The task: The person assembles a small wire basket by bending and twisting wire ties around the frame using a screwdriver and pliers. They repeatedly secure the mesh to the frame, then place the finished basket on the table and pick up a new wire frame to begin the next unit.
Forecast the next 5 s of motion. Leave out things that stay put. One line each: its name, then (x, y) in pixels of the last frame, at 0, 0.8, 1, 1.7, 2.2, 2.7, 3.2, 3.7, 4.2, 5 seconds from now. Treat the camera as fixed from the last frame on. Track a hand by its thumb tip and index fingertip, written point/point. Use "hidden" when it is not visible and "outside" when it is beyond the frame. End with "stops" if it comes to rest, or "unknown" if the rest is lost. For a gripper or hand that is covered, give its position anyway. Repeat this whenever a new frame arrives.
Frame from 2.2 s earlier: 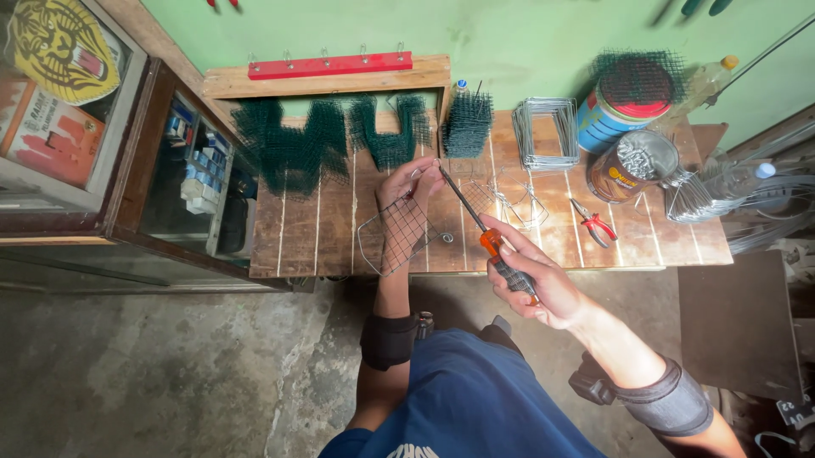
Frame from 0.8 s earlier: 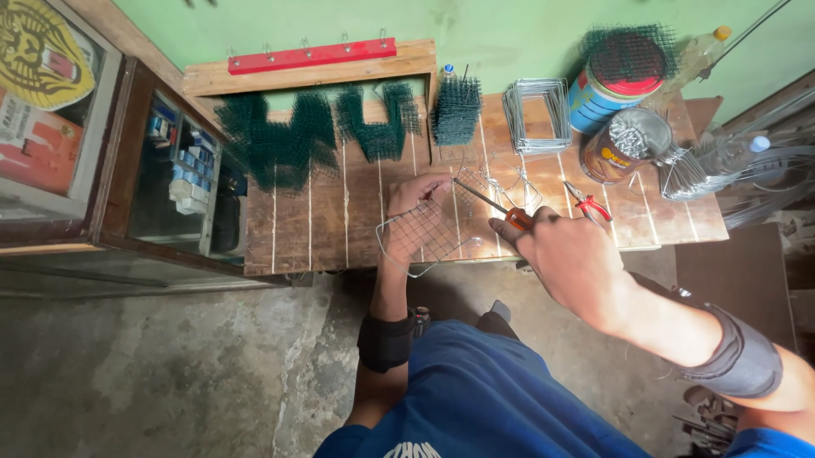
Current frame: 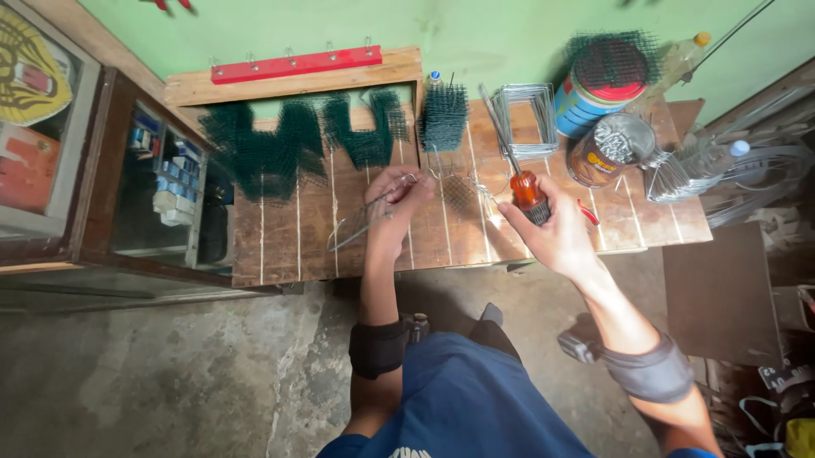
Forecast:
orange-handled screwdriver: (521, 181) (522, 160) (551, 147) (600, 125) (544, 201) (545, 193) stops
wire frame with mesh panel: (369, 219) (438, 246) (511, 239) (526, 183) (549, 153) (573, 148) (589, 158) (602, 158) (608, 161) (612, 158)
left hand: (428, 183)/(420, 172) (484, 195)/(481, 188) (503, 199)/(497, 187) (522, 157)/(517, 141) (506, 122)/(497, 112) (529, 129)/(518, 118) (541, 140)/(532, 129) (553, 143)/(541, 131) (567, 147)/(554, 135) (571, 143)/(561, 131)
right hand: (502, 211)/(514, 198) (497, 186)/(514, 168) (512, 172)/(533, 156) (572, 139)/(575, 133) (537, 214)/(543, 212) (577, 175)/(578, 164) (599, 151)/(591, 137) (591, 158)/(582, 138) (591, 155)/(581, 143) (597, 150)/(584, 140)

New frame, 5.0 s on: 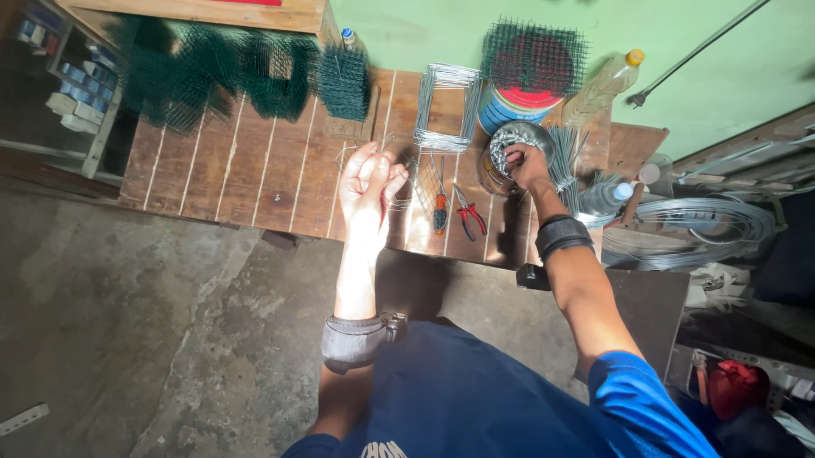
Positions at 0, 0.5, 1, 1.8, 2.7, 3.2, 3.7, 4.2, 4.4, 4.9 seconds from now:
wire frame with mesh panel: (427, 188) (430, 190) (429, 195) (438, 192) (360, 186) (316, 182) (281, 205) (274, 206) (255, 201) (291, 182)
small metal spring: hidden hidden hidden (509, 130) (356, 112) (289, 116) (255, 147) (246, 154) (270, 151) (282, 120)
left hand: (379, 163)/(376, 147) (384, 163)/(380, 146) (385, 168)/(383, 152) (403, 162)/(400, 141) (337, 142)/(340, 122) (294, 136)/(297, 106) (249, 128)/(263, 103) (241, 116)/(267, 109) (253, 113)/(267, 118) (279, 103)/(284, 102)
right hand: (515, 167)/(504, 153) (511, 163)/(506, 154) (514, 151)/(511, 147) (510, 131)/(523, 120) (362, 123)/(367, 110) (309, 125)/(307, 105) (251, 164)/(261, 155) (233, 166)/(252, 163) (236, 162)/(251, 144) (424, 166)/(434, 162)

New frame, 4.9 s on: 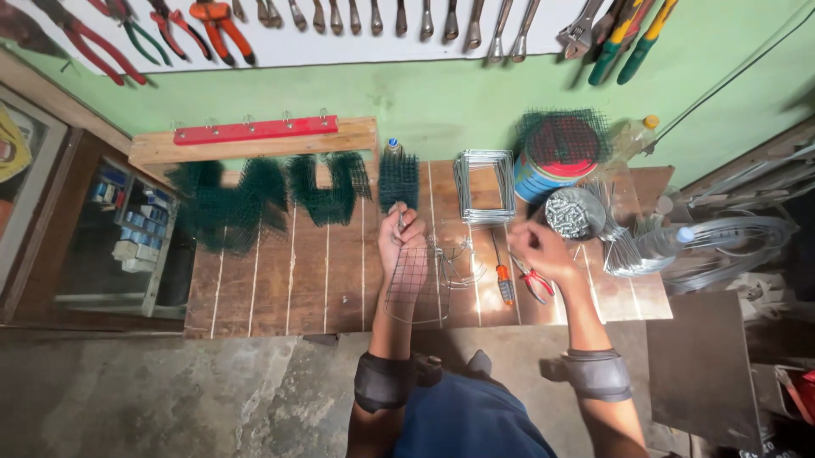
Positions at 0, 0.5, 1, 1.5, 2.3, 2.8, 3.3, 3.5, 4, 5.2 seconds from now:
orange-handled screwdriver: (500, 270) (500, 270) (500, 270) (496, 270) (473, 203) (450, 232) (456, 237) (459, 239) (459, 241) (464, 248)
red-handled pliers: (531, 277) (516, 265) (521, 271) (516, 284) stops
wire frame with mesh panel: (415, 280) (406, 265) (407, 277) (403, 278) (380, 288) (385, 304) (391, 309) (392, 312) (394, 310) (399, 311)
small metal spring: (399, 225) (385, 204) (369, 209) (358, 220) (344, 200) (357, 209) (368, 211) (374, 212) stops
left hand: (395, 211)/(399, 209) (384, 191)/(385, 187) (365, 201)/(369, 198) (350, 217)/(359, 210) (343, 202)/(348, 197) (356, 214)/(360, 212) (366, 216)/(370, 217) (371, 216)/(375, 218) (373, 217)/(375, 218) (376, 220)/(382, 220)
right hand: (510, 241)/(514, 235) (513, 282)/(519, 257) (514, 281)/(522, 272) (486, 288)/(506, 269) (505, 225)/(503, 201) (484, 251)/(476, 229) (494, 251)/(480, 234) (499, 252)/(484, 236) (502, 249)/(480, 242) (485, 269)/(475, 244)

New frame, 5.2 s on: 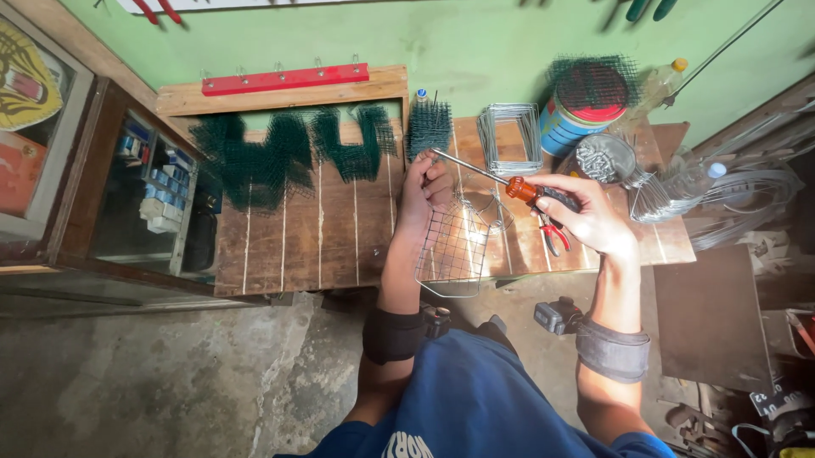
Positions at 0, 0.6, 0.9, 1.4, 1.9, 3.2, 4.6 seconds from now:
orange-handled screwdriver: (514, 186) (509, 190) (511, 186) (509, 206) (534, 179) (537, 161) (534, 154)
wire frame with mesh panel: (452, 248) (450, 250) (452, 248) (457, 250) (489, 237) (517, 225) (525, 226)
small metal spring: (430, 154) (429, 158) (429, 157) (440, 155) (453, 148) stops
left hand: (429, 158)/(435, 157) (425, 159)/(429, 160) (425, 158)/(428, 159) (441, 157)/(442, 159) (445, 156)/(460, 146) (452, 157)/(459, 151) (456, 162)/(459, 154)
right hand: (539, 203)/(527, 180) (534, 207)/(523, 184) (537, 204)/(523, 178) (515, 211)/(492, 185) (546, 180)/(514, 161) (544, 168)/(512, 154) (540, 170)/(519, 158)

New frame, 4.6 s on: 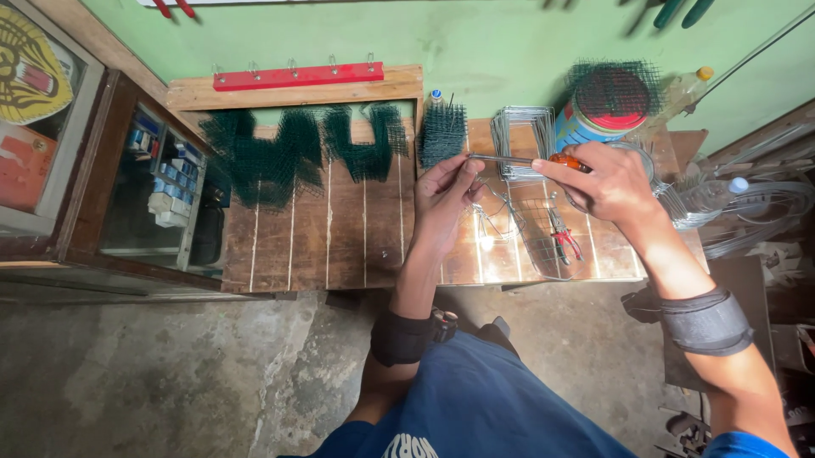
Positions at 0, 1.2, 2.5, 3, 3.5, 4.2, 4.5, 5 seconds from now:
orange-handled screwdriver: (550, 162) (553, 176) (586, 173) (622, 159) (586, 203) (577, 216) (564, 234) (564, 234)
wire frame with mesh panel: (537, 234) (529, 239) (548, 238) (565, 228) (576, 182) (610, 171) (608, 185) (596, 183)
small metal spring: (467, 158) (467, 162) (489, 171) (515, 166) (518, 136) (561, 138) (554, 145) (551, 146)
left hand: (469, 166)/(472, 158) (464, 172)/(467, 160) (488, 180)/(487, 166) (512, 176)/(509, 156) (511, 139)/(515, 130) (569, 144)/(557, 130) (564, 152)/(550, 137) (561, 152)/(545, 135)
right hand: (555, 178)/(535, 166) (547, 198)/(527, 170) (558, 182)/(553, 165) (559, 183)/(562, 166) (557, 222)/(552, 212) (538, 244)/(547, 231) (552, 240)/(566, 227) (544, 247)/(556, 220)

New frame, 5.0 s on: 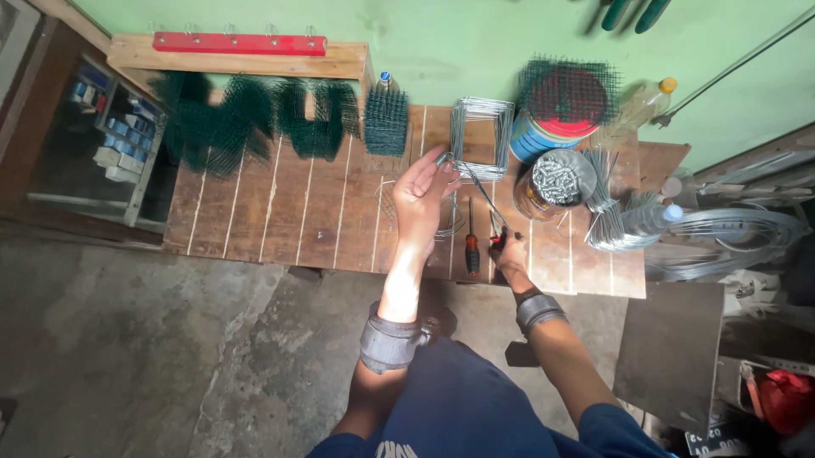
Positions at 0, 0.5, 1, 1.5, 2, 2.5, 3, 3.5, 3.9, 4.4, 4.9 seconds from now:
red-handled pliers: (499, 238) (539, 199) (516, 202) (514, 214) (525, 215) (539, 218) (533, 220) (554, 211) (539, 223) (509, 247) (507, 248)
wire frame with mesh panel: (485, 204) (489, 201) (501, 203) (496, 207) (506, 210) (509, 212) (507, 212) (504, 202) (498, 191) (486, 188) (487, 182)
small metal spring: (442, 159) (461, 160) (481, 167) (479, 173) (491, 179) (496, 186) (491, 187) (476, 173) (454, 169) (446, 163) (454, 158)
left hand: (447, 168)/(441, 146) (455, 176)/(455, 151) (480, 179)/(480, 159) (480, 183)/(480, 164) (493, 191)/(492, 167) (495, 200)/(498, 177) (487, 199)/(492, 178) (478, 187)/(475, 165) (466, 175)/(466, 154) (454, 168)/(455, 149) (463, 165)/(463, 148)
right hand: (490, 252)/(507, 226) (524, 198)/(528, 192) (509, 217)/(518, 186) (507, 224)/(515, 192) (511, 226)/(516, 213) (521, 232)/(531, 204) (510, 234)/(526, 209) (536, 219)/(547, 193) (525, 220)/(524, 222) (503, 250)/(516, 240) (497, 257)/(515, 242)

